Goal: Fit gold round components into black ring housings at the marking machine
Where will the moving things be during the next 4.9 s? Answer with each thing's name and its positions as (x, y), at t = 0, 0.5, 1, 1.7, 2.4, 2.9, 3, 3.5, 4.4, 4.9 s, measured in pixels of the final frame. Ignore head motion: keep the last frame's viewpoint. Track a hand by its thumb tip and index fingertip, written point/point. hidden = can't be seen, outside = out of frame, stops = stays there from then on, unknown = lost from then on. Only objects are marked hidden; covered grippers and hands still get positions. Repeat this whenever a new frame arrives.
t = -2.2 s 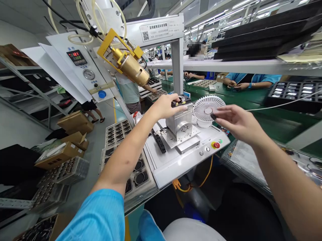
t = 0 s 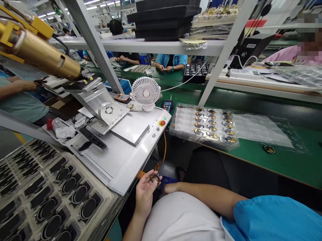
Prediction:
black ring housing: (154, 179) (156, 178) (152, 179) (156, 178) (156, 175) (148, 178) (148, 180) (163, 178) (157, 176) (155, 178)
gold round component: (199, 109) (199, 109) (199, 109) (200, 106) (155, 160) (140, 158) (139, 159) (154, 153) (159, 161) (156, 174)
left hand: (156, 180)/(153, 171) (158, 179)/(154, 171) (155, 181)/(150, 173) (157, 182)/(153, 172) (159, 184)/(154, 159) (150, 184)/(142, 162) (152, 187)/(141, 163) (169, 184)/(159, 160) (162, 185)/(153, 167) (160, 188)/(150, 171)

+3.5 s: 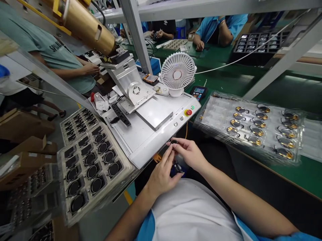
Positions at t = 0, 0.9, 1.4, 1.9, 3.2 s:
black ring housing: (177, 167) (171, 164) (170, 165) (171, 166) (165, 160)
gold round component: (174, 142) (178, 153) (172, 164) (174, 165) (166, 161)
left hand: (181, 174)/(177, 150) (175, 173)/(169, 154) (172, 175)/(165, 157) (174, 178)/(164, 158) (168, 167)/(162, 152)
right hand: (171, 144)/(168, 140) (174, 154)/(179, 155) (168, 167)/(176, 160) (171, 168)/(176, 159) (170, 113)/(175, 116)

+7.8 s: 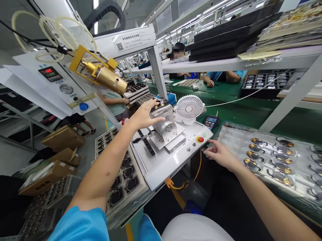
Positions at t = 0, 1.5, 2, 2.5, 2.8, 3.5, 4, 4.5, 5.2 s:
black ring housing: (205, 151) (190, 186) (187, 189) (187, 192) (194, 196) (187, 198) (186, 197) (180, 189) (190, 197)
black ring housing: (157, 105) (148, 99) stops
gold round component: (258, 142) (258, 142) (258, 139) (261, 137) (212, 163) (187, 174) (186, 176) (180, 171) (184, 167)
left hand: (164, 119)/(159, 104) (192, 191)/(188, 178) (189, 193)/(186, 182) (188, 197)/(186, 185) (197, 206)/(195, 183) (188, 210)/(188, 180) (186, 205)/(185, 177) (180, 194)/(180, 173) (196, 209)/(189, 179)
right hand: (203, 151)/(205, 141) (193, 196)/(191, 173) (260, 143)/(257, 140) (260, 138)/(256, 135) (215, 162)/(209, 159) (192, 175)/(187, 173) (192, 177)/(192, 182) (187, 140)/(189, 140) (184, 172)/(182, 170)

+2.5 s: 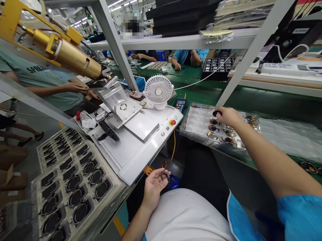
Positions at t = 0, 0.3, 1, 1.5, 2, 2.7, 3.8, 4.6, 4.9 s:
black ring housing: (165, 177) (171, 179) (165, 184) (163, 183) (157, 177) (168, 181) (156, 176) (159, 178) (159, 178)
gold round component: (217, 113) (183, 146) (161, 163) (160, 165) (154, 162) (158, 156) (159, 171) (159, 176) (160, 176)
left hand: (166, 181)/(163, 170) (174, 187)/(170, 167) (166, 196)/(164, 166) (164, 192)/(161, 164) (157, 183)/(156, 161) (174, 189)/(165, 164) (158, 185)/(152, 168) (163, 192)/(153, 172) (162, 190)/(153, 171)
right hand: (216, 114)/(213, 112) (186, 142)/(180, 141) (167, 160)/(162, 160) (167, 162)/(167, 167) (159, 127)/(161, 127) (159, 160)/(158, 158) (159, 175)/(165, 173) (159, 180)/(163, 170) (157, 180)/(162, 170)

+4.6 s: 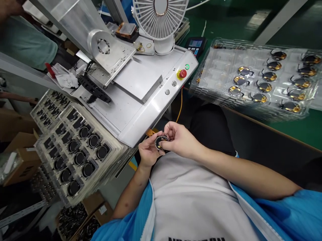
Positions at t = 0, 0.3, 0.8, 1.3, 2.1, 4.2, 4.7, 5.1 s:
black ring housing: (161, 143) (161, 142) (163, 142) (152, 135) (157, 135) hidden hidden hidden
black ring housing: hidden hidden hidden hidden hidden (75, 133) (46, 111) outside
gold round component: (161, 143) (161, 142) (163, 142) (152, 135) (157, 135) hidden hidden hidden
left hand: (166, 155)/(154, 136) (164, 153)/(154, 135) (167, 150)/(157, 135) (154, 139)/(149, 129) (165, 142)/(145, 125) (72, 142)/(76, 143) (24, 129)/(34, 130) outside
right hand: (161, 144)/(166, 134) (159, 145)/(165, 134) (156, 144)/(170, 141) (152, 109)/(162, 107) (156, 138)/(165, 136) (199, 28)/(200, 30) outside outside

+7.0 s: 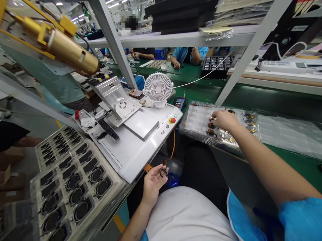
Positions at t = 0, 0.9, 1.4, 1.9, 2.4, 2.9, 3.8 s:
black ring housing: (164, 173) (168, 179) (157, 176) (153, 174) (152, 176) (164, 180) (165, 181)
gold round component: (213, 120) (172, 158) (156, 155) (152, 158) (152, 160) (154, 159) (162, 161)
left hand: (166, 178)/(162, 166) (169, 191)/(167, 161) (159, 183)/(159, 162) (153, 180)/(152, 160) (151, 181)/(152, 160) (170, 189)/(157, 163) (170, 193)/(162, 168)
right hand: (212, 121)/(212, 119) (173, 156)/(169, 158) (162, 156)/(164, 158) (156, 159)/(156, 163) (156, 120)/(159, 120) (155, 162)/(155, 160) (160, 162)/(165, 163)

